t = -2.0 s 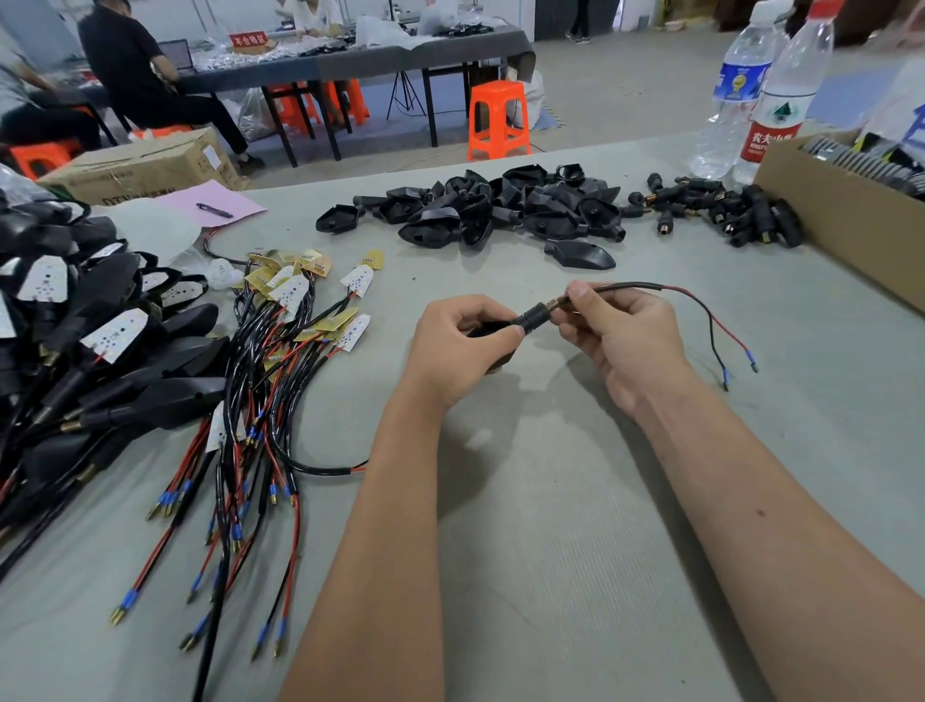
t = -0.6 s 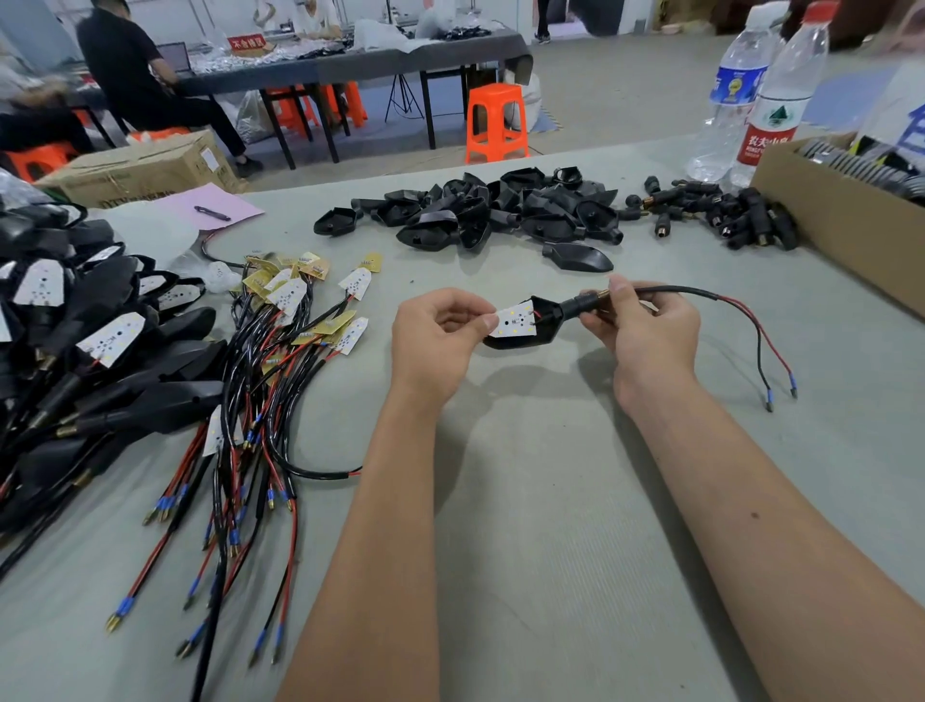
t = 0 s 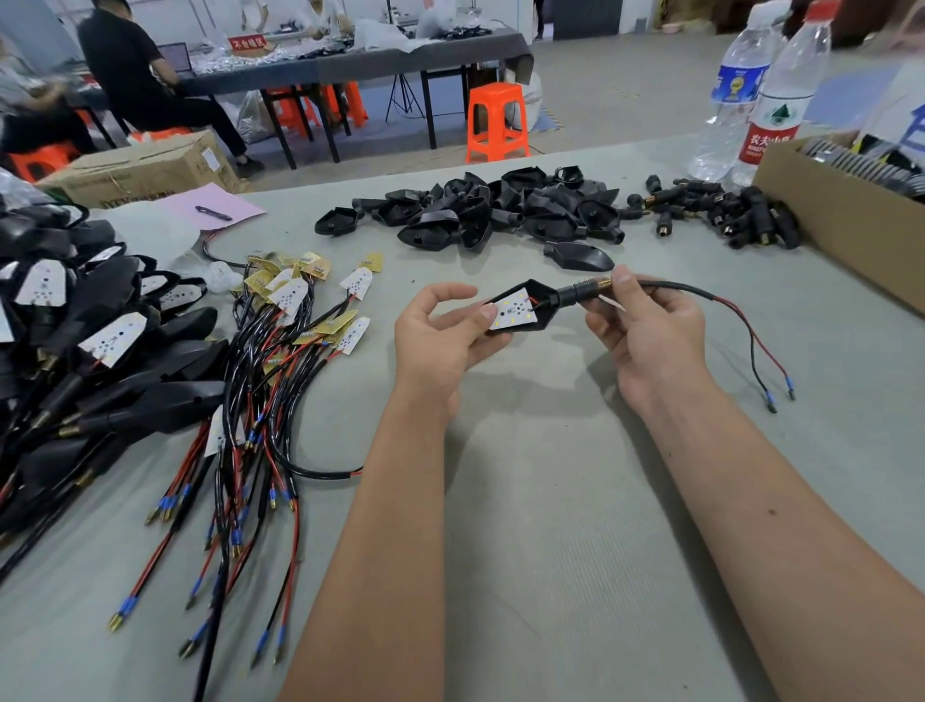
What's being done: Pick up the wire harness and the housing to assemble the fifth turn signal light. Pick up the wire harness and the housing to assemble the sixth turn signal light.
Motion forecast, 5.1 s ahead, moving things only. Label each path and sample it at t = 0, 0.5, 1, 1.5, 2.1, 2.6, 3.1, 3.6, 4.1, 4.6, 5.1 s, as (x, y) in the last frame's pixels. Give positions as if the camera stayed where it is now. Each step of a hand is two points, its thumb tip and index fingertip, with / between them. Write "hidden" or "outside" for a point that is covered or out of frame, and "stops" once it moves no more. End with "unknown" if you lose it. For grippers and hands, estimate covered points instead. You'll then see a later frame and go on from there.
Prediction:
assembled black turn signal light with cable: (546, 301) (551, 305) (540, 305) (539, 318) (537, 316) (449, 348) (131, 291) hidden hidden hidden hidden
black plastic turn signal housing: (580, 256) (580, 256) (580, 256) (580, 256) (580, 256) (580, 256) (580, 256) (580, 256) (580, 256) (558, 252) (450, 300)
left hand: (492, 315)/(479, 302) (511, 322)/(494, 312) (507, 322)/(500, 310) (502, 341)/(498, 324) (502, 338)/(494, 324) (405, 307)/(403, 330) (169, 358)/(198, 378) outside/(1, 402) (193, 292)/(187, 270) (489, 302)/(496, 290) (432, 251)/(445, 281)
right hand: (611, 271)/(612, 281) (617, 264)/(577, 288) (609, 265)/(588, 286) (595, 270)/(593, 288) (603, 267)/(584, 306) (478, 362)/(475, 353) (141, 308)/(167, 302) (43, 378)/(7, 321) (249, 323)/(237, 328) (546, 277)/(553, 238) (438, 276)/(431, 280)

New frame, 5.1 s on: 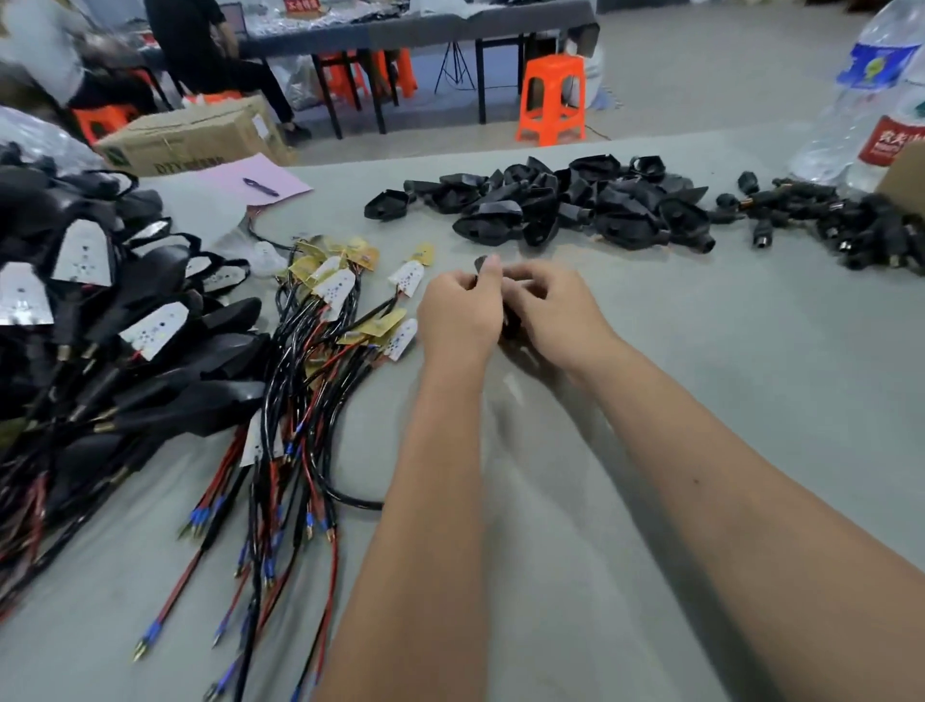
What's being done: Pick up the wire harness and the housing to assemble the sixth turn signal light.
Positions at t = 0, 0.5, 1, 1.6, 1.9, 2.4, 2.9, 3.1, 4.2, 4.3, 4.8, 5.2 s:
black plastic turn signal housing: (506, 307) (336, 299) (369, 312) (424, 298) (503, 311) (571, 332) (526, 326) (548, 329) (513, 322) (533, 322) (571, 338) (577, 337)
wire harness with white LED board: hidden (381, 329) (417, 329) (465, 328) (552, 324) (653, 346) (654, 326) (710, 310) (771, 301) (768, 307) (781, 310) (781, 308)
left hand: (494, 254)/(506, 288) (328, 296)/(322, 310) (363, 317)/(345, 334) (437, 309)/(421, 336) (527, 333)/(503, 345) (617, 322)/(598, 357) (552, 353)/(539, 334) (581, 359)/(567, 340) (557, 348)/(532, 328) (550, 362)/(543, 294) (581, 380)/(571, 341) (549, 367)/(541, 351)
right hand: (499, 282)/(489, 285) (376, 373)/(368, 367) (398, 365)/(392, 371) (468, 323)/(487, 317) (652, 273)/(673, 283) (670, 317)/(655, 332) (649, 327)/(659, 316) (605, 364)/(613, 348) (671, 319)/(675, 314) (669, 317)/(677, 312) (630, 345)/(649, 336) (641, 350)/(654, 344)

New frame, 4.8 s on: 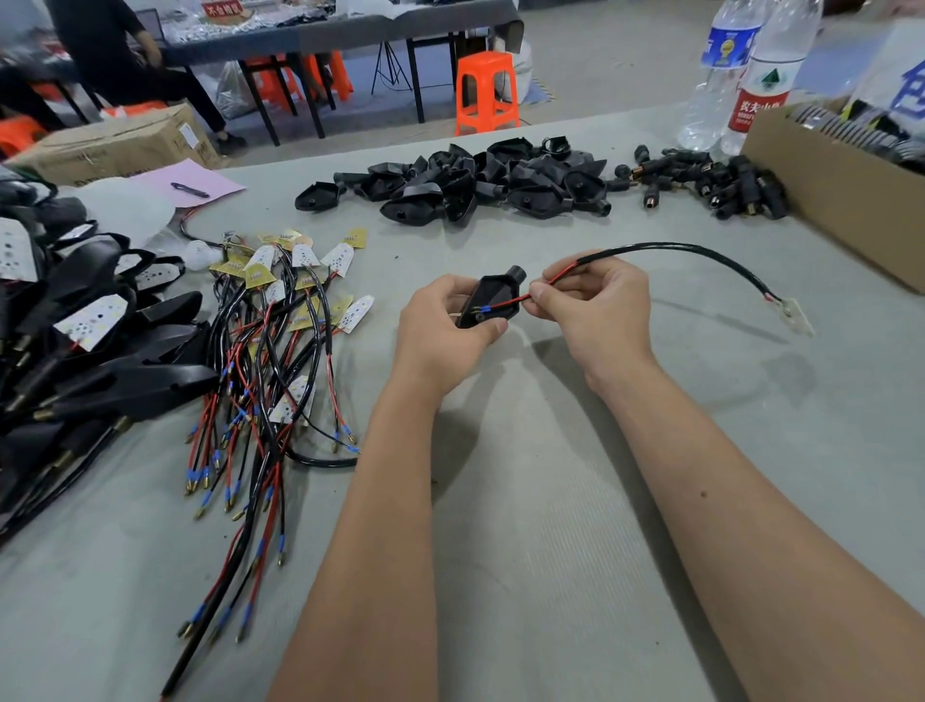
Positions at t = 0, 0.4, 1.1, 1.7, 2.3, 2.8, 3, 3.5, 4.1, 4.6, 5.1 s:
black plastic turn signal housing: (491, 297) (497, 295) (478, 318) (492, 291) (513, 290) (520, 294) (519, 285) (511, 285) (516, 272) (490, 268) (513, 270)
wire harness with white LED board: (645, 246) (646, 246) (658, 241) (658, 249) (648, 242) (630, 252) (622, 247) (579, 256) (564, 256) (539, 271) (510, 268)
left hand: (497, 327)/(486, 295) (469, 320)/(461, 306) (455, 282)/(477, 279) (456, 295)/(461, 288) (488, 306)/(481, 288) (503, 307)/(494, 293) (487, 294)/(482, 287) (470, 275)/(465, 270) (469, 277)/(470, 273) (441, 272)/(442, 269) (460, 271)/(465, 269)
right hand: (534, 292)/(548, 281) (546, 297)/(554, 288) (553, 283)/(564, 275) (539, 279)/(552, 276) (539, 280)/(551, 280) (534, 265)/(526, 287) (549, 259)/(560, 262) (562, 255)/(547, 262) (598, 247)/(572, 251) (596, 237)/(573, 255) (591, 235)/(540, 231)

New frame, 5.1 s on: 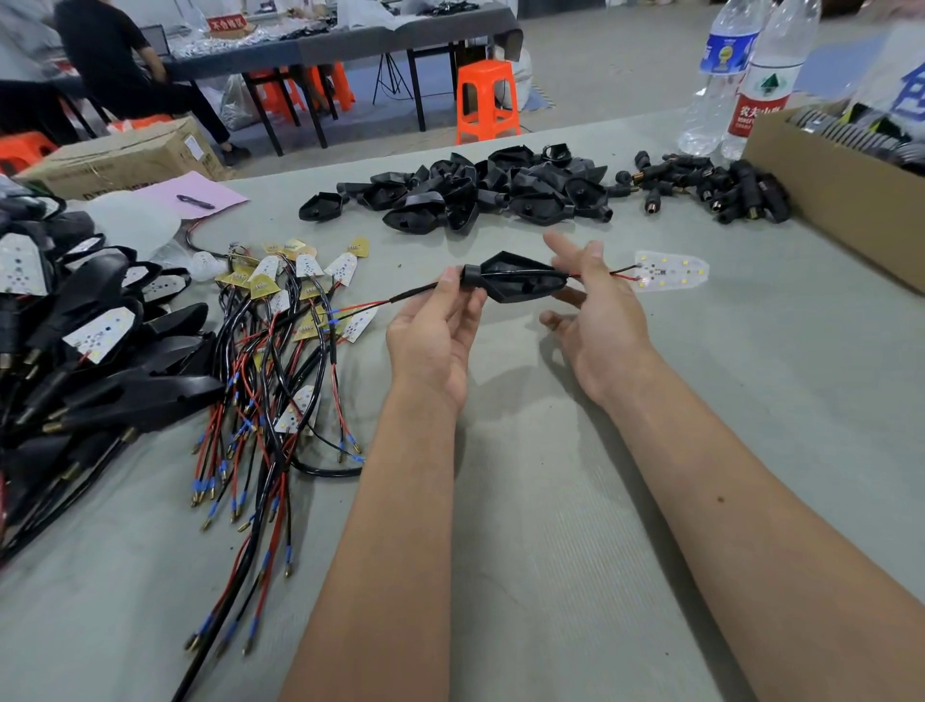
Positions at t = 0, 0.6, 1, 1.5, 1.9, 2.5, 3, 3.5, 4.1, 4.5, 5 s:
black plastic turn signal housing: (516, 278) (529, 284) (511, 298) (462, 279) (460, 282) (482, 305) (521, 308) (514, 308) (526, 301) (538, 298) (531, 303)
wire harness with white LED board: (513, 275) (478, 275) (503, 297) (425, 280) (424, 282) (427, 295) (407, 311) (394, 317) (391, 313) (392, 313) (395, 303)
left hand: (463, 279)/(468, 277) (447, 282)/(437, 279) (478, 293)/(468, 293) (425, 286)/(412, 292) (423, 287)/(410, 294) (423, 289)/(434, 293) (496, 311)/(484, 303) (495, 309)/(470, 298) (491, 313)/(474, 296) (489, 311)/(469, 293) (481, 302)/(466, 290)
right hand: (593, 242)/(542, 238) (592, 242)/(534, 271) (528, 291)/(522, 278) (553, 254)/(547, 283) (600, 237)/(600, 257) (567, 277)/(567, 277) (531, 290)/(533, 291) (536, 295)/(540, 295) (535, 294)/(555, 294) (536, 289)/(564, 274) (528, 303)/(522, 297)

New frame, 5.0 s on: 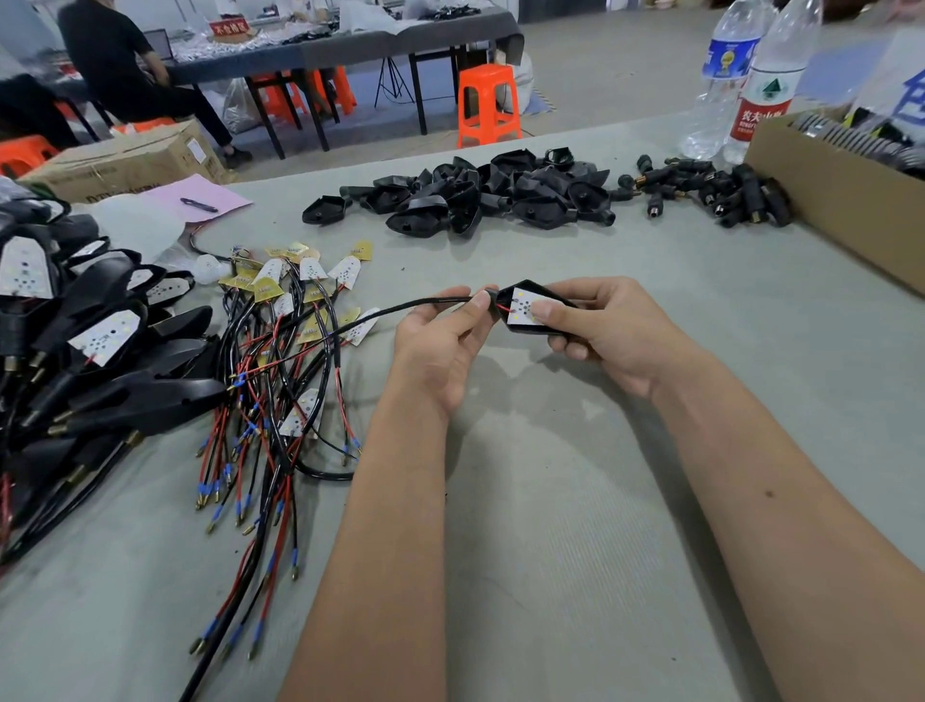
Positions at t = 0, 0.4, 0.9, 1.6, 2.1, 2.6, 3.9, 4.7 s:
black plastic turn signal housing: (535, 307) (528, 307) (543, 368) (569, 467) (564, 492) (575, 575) (593, 642) (588, 638)
wire harness with white LED board: (399, 307) (403, 285) (451, 286) (550, 348) (561, 485) (529, 417) (504, 464) (514, 464)
black rubber stem with brass thread: (655, 206) (655, 206) (655, 206) (655, 206) (659, 202) (611, 252) (566, 287) (547, 286)
left hand: (485, 306)/(470, 294) (512, 310)/(488, 297) (480, 288)/(493, 304) (572, 278)/(581, 259) (607, 247)/(618, 249) (563, 275)/(567, 274) (534, 311)/(517, 305) (520, 303)/(498, 301)
right hand: (532, 307)/(526, 301) (522, 304)/(542, 314) (532, 363)/(525, 342) (648, 292)/(646, 289) (644, 248)/(638, 236) (604, 241)/(625, 243) (573, 265)/(569, 270) (543, 278)/(546, 265)

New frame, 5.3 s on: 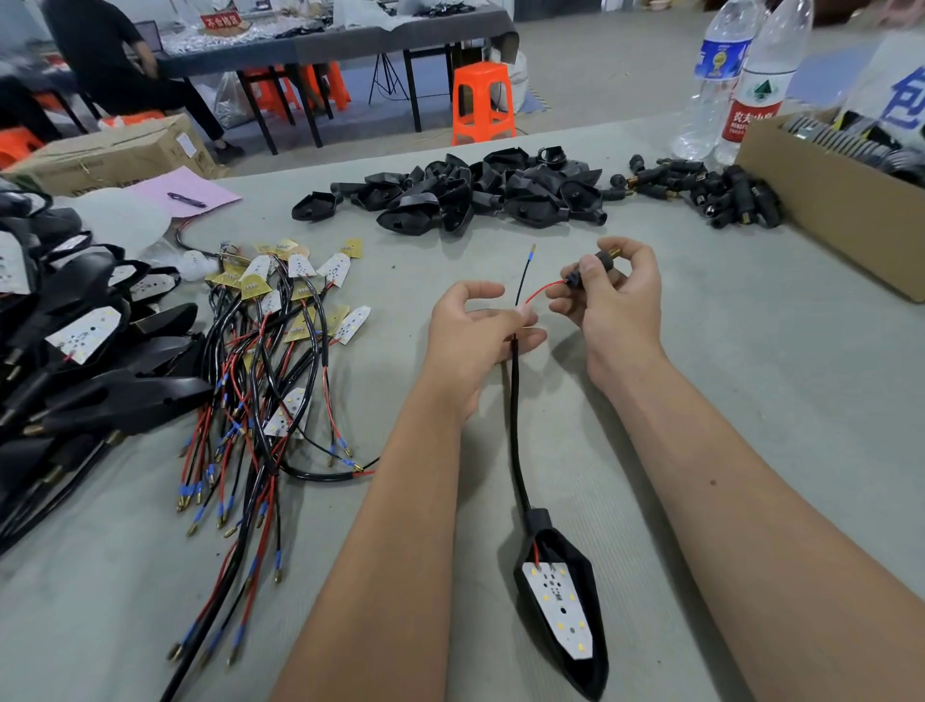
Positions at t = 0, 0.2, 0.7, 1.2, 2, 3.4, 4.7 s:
black plastic turn signal housing: (561, 605) (561, 604) (558, 597) (554, 579) (558, 618) (585, 582) (587, 580)
wire harness with white LED board: (515, 434) (507, 433) (509, 429) (497, 420) (557, 441) (578, 425) (589, 426)
black rubber stem with brass thread: (588, 271) (583, 268) (547, 278) (537, 287) (554, 307) (566, 289) (571, 292)
left hand: (523, 311)/(501, 295) (512, 307)/(495, 296) (515, 308)/(497, 295) (505, 306)/(497, 294) (498, 311)/(507, 300) (528, 312)/(533, 319) (541, 327)/(540, 333)
right hand: (591, 263)/(600, 246) (580, 259)/(591, 244) (541, 273)/(544, 269) (559, 262)/(534, 278) (573, 259)/(553, 279) (596, 254)/(574, 273) (599, 254)/(577, 272)

